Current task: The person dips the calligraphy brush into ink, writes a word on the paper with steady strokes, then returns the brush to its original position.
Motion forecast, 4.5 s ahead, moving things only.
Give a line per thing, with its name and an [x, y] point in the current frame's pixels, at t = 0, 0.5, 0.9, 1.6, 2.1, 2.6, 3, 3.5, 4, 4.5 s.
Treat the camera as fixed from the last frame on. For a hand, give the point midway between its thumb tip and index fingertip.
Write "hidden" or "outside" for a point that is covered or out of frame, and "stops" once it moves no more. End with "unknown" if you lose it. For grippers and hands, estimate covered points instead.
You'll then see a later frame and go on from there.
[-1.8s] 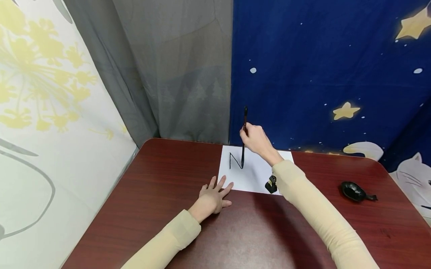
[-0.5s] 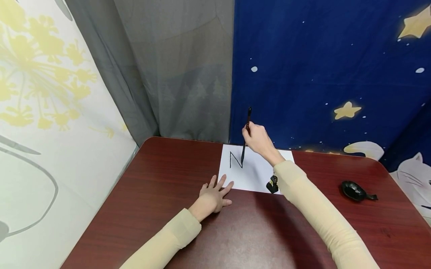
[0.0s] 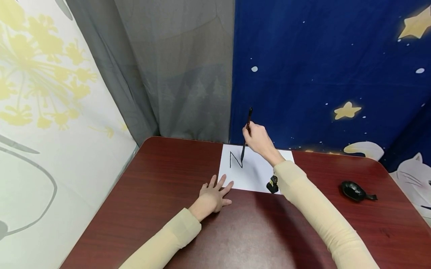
black calligraphy brush: [246, 134] [247, 134] [248, 133] [248, 133] [249, 132] [250, 131] [252, 130] stops
right hand: [240, 130] [241, 130] [242, 129] [243, 129] [243, 128] [244, 128] [245, 126] stops

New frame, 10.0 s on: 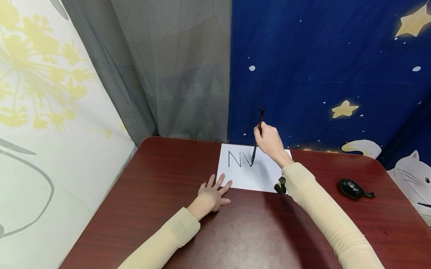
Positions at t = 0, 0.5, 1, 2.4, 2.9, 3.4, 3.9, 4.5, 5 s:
black calligraphy brush: [258, 134] [259, 134] [260, 133] [262, 131] [265, 130] stops
right hand: [253, 130] [254, 130] [255, 130] [257, 128] [259, 126] stops

